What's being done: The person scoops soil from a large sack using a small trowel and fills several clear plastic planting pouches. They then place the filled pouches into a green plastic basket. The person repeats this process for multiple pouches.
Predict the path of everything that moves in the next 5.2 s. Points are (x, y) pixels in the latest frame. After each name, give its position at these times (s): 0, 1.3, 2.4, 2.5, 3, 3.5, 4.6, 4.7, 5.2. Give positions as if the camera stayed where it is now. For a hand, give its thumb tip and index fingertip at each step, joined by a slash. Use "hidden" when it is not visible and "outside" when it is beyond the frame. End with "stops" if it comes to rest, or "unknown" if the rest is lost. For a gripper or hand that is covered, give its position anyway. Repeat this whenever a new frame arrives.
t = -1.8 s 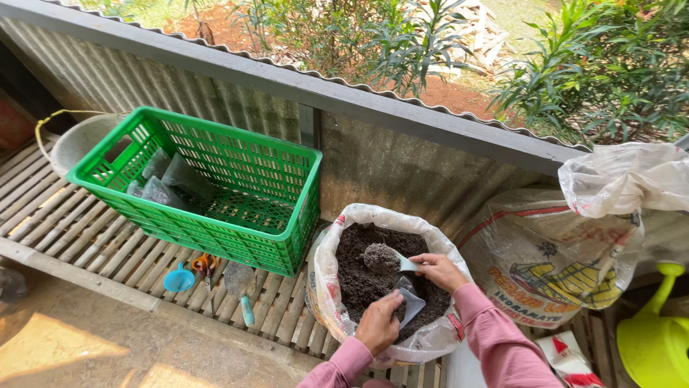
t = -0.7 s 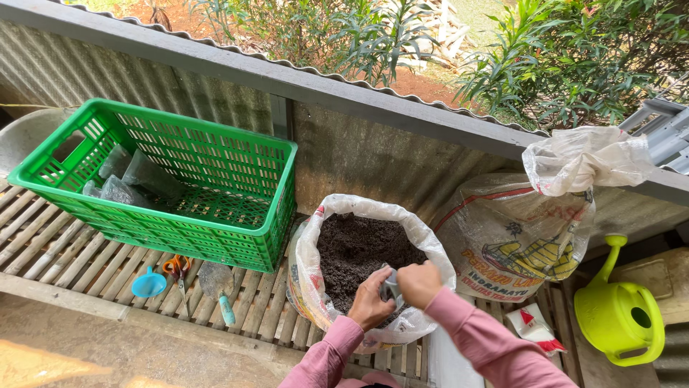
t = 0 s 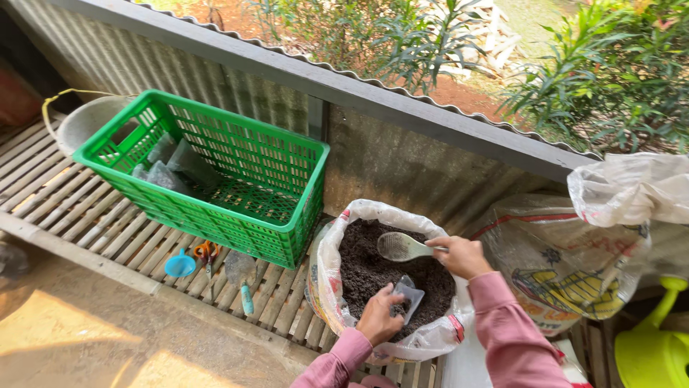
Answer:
pale blue plastic scoop: (407, 248) (408, 260) (428, 263) (431, 258) (449, 262) (401, 250) (400, 255) (409, 250) (472, 249)
clear plastic planting pouch: (406, 299) (412, 298) (421, 278) (424, 276) (415, 275) (428, 295) (429, 292) (428, 289) (420, 285)
left hand: (398, 318)/(402, 294) (397, 311)/(402, 287) (428, 282)/(432, 246) (430, 278)/(438, 243) (420, 269)/(430, 239) (421, 308)/(427, 271) (417, 302)/(422, 267) (417, 300)/(423, 264) (419, 282)/(425, 248)
right hand: (429, 251)/(424, 243) (433, 261)/(421, 255) (440, 275)/(447, 287) (449, 271)/(453, 279) (482, 261)/(473, 254) (420, 255)/(413, 246) (421, 263)/(412, 253) (431, 259)/(422, 250) (514, 253)/(499, 248)

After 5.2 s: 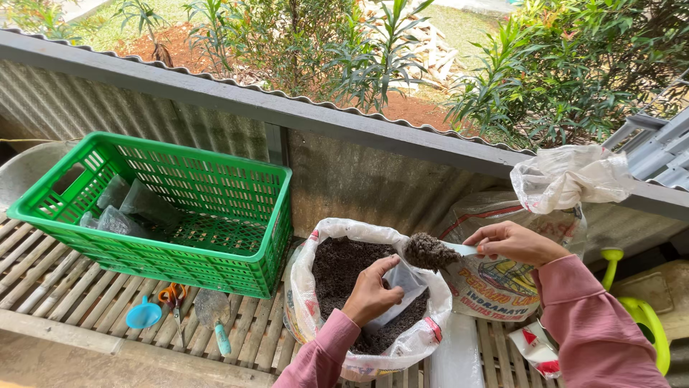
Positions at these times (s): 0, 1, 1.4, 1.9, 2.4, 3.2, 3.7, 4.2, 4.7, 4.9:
pale blue plastic scoop: (441, 251) (391, 265) (407, 266) (369, 269) (361, 293) (395, 242) (422, 230) (401, 246) (366, 248) (360, 244)
clear plastic planting pouch: (398, 294) (383, 300) (386, 298) (402, 319) (403, 324) (395, 304) (377, 261) (372, 265) (359, 272) (353, 272)
left hand: (397, 291)/(398, 257) (394, 282)/(391, 250) (385, 281)/(385, 250) (410, 334)/(410, 296) (412, 351)/(418, 313) (386, 304)/(389, 265) (372, 264)/(367, 234) (378, 265)/(372, 234) (372, 261)/(366, 229) (359, 252)/(353, 227)
right hand: (479, 250)/(466, 247) (402, 277)/(409, 283) (436, 259)/(432, 262) (390, 268)/(385, 263) (369, 290)/(360, 289) (420, 242)/(406, 237) (454, 229)/(440, 228) (426, 239)/(417, 239) (379, 256)/(383, 262) (373, 252)/(380, 256)

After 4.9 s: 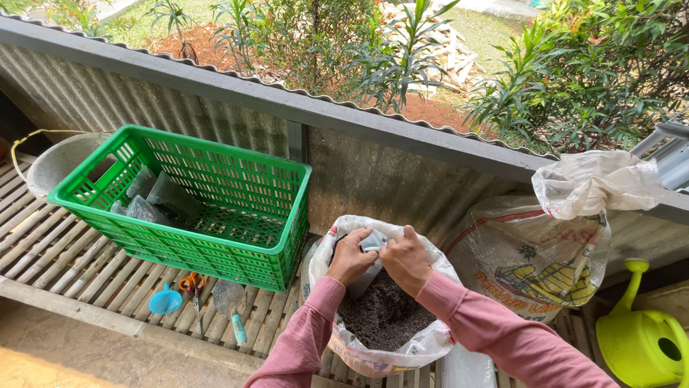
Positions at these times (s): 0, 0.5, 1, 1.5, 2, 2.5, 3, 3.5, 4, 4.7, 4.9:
pale blue plastic scoop: (375, 242) (426, 253) (388, 303) (393, 306) (425, 247) (400, 246) (372, 240) (416, 222) (395, 303) (391, 316) (397, 308)
clear plastic planting pouch: (367, 269) (363, 261) (363, 260) (369, 258) (379, 258) (384, 260) (367, 266) (364, 258) stops
left hand: (374, 250)/(368, 225) (358, 247)/(360, 231) (357, 247)/(356, 230) (362, 252)/(360, 231) (383, 258)/(377, 231) (389, 259)/(386, 233) (370, 247)/(364, 222) (360, 244)/(356, 219) (354, 248)/(349, 224) (355, 249)/(353, 226) (356, 250)/(354, 226)
right hand: (387, 252)/(394, 256) (448, 252)/(444, 248) (401, 302)/(393, 300) (415, 304)/(406, 298) (461, 247)/(450, 243) (418, 239)/(413, 240) (391, 243)/(395, 250) (445, 228)/(442, 222) (414, 301)/(407, 300) (410, 310)/(401, 304) (421, 301)/(412, 297)

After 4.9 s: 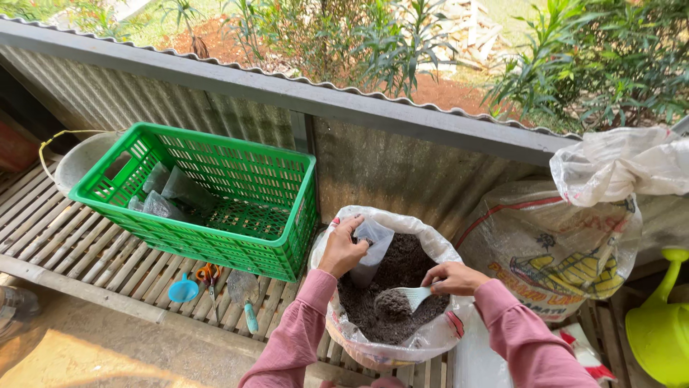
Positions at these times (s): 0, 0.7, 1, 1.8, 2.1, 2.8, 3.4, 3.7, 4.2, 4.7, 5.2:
pale blue plastic scoop: (407, 299) (415, 230) (403, 233) (382, 237) (430, 229) (422, 266) (415, 299) stops
clear plastic planting pouch: (369, 250) (383, 257) (384, 259) (374, 259) (375, 253) (375, 255) (387, 253) (389, 269) (388, 268) (385, 272) (389, 277)
left hand: (363, 241)/(362, 216) (394, 246)/(391, 222) (396, 246)/(387, 218) (379, 232)/(376, 210) (375, 231)/(377, 216) (378, 235)/(371, 227) (385, 245)/(376, 213) (392, 242)/(395, 240) (371, 244)/(382, 253) (371, 249)/(377, 256) (391, 272)/(385, 264)
right hand: (432, 292)/(423, 287) (450, 221)/(445, 218) (431, 222)/(425, 221) (399, 234)/(399, 242) (456, 249)/(459, 241) (377, 249)/(393, 241) (402, 233)/(404, 241) (413, 235)/(408, 236) (409, 242)/(402, 245) (390, 254)/(389, 256) (408, 256)/(402, 253)

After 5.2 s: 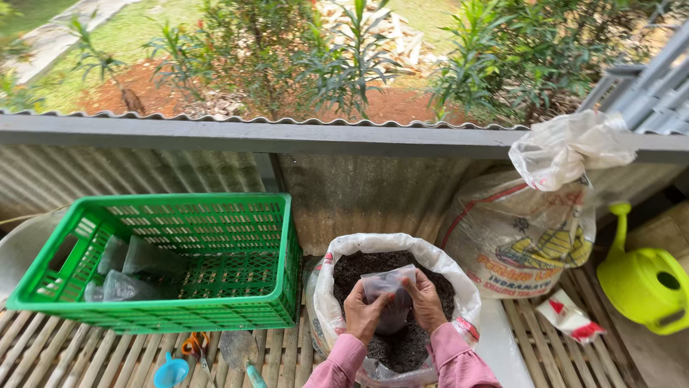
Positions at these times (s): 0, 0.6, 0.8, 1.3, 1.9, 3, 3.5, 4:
clear plastic planting pouch: (391, 297) (397, 304) (400, 305) (399, 304) (401, 305) (397, 309) (398, 310) (403, 308)
left hand: (392, 292)/(384, 285) (392, 295)/(392, 298) (395, 294)/(397, 300) (389, 282)/(377, 286) (390, 299)/(408, 297) (392, 295)/(385, 294) (400, 300)/(394, 286) (410, 293)/(409, 288)
right hand: (405, 272)/(397, 270) (416, 288)/(411, 278) (420, 287)/(419, 290) (425, 285)/(431, 283) (420, 299)/(416, 280) (418, 291)/(412, 287) (413, 291)/(410, 290) (415, 288)/(409, 280)

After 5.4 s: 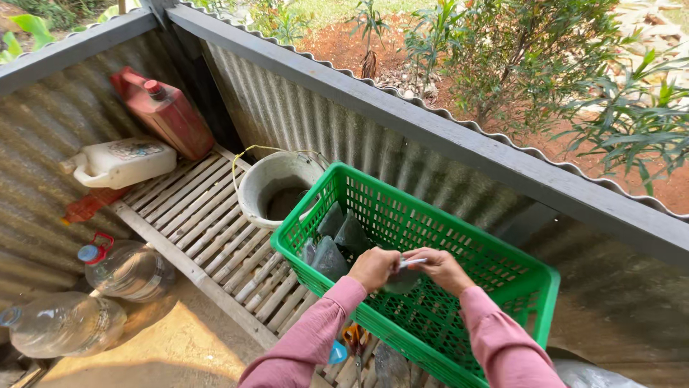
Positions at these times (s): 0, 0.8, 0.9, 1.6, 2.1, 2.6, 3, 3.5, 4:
clear plastic planting pouch: (403, 276) (356, 277) stops
left hand: (396, 267)/(398, 268) (361, 276)/(353, 270) (359, 274)/(352, 270) (351, 276)/(347, 271) (350, 278)/(342, 273) (350, 273)/(336, 267) (344, 264)/(327, 245) (351, 259)/(343, 233) (385, 285)/(386, 259)
right hand: (405, 262)/(398, 258) (339, 281)/(337, 276) (339, 283)/(338, 276) (349, 288)/(364, 278) (341, 274)/(359, 274) (329, 267)/(332, 261) (327, 263)/(331, 255) (356, 271)/(366, 242) (395, 296)/(401, 258)

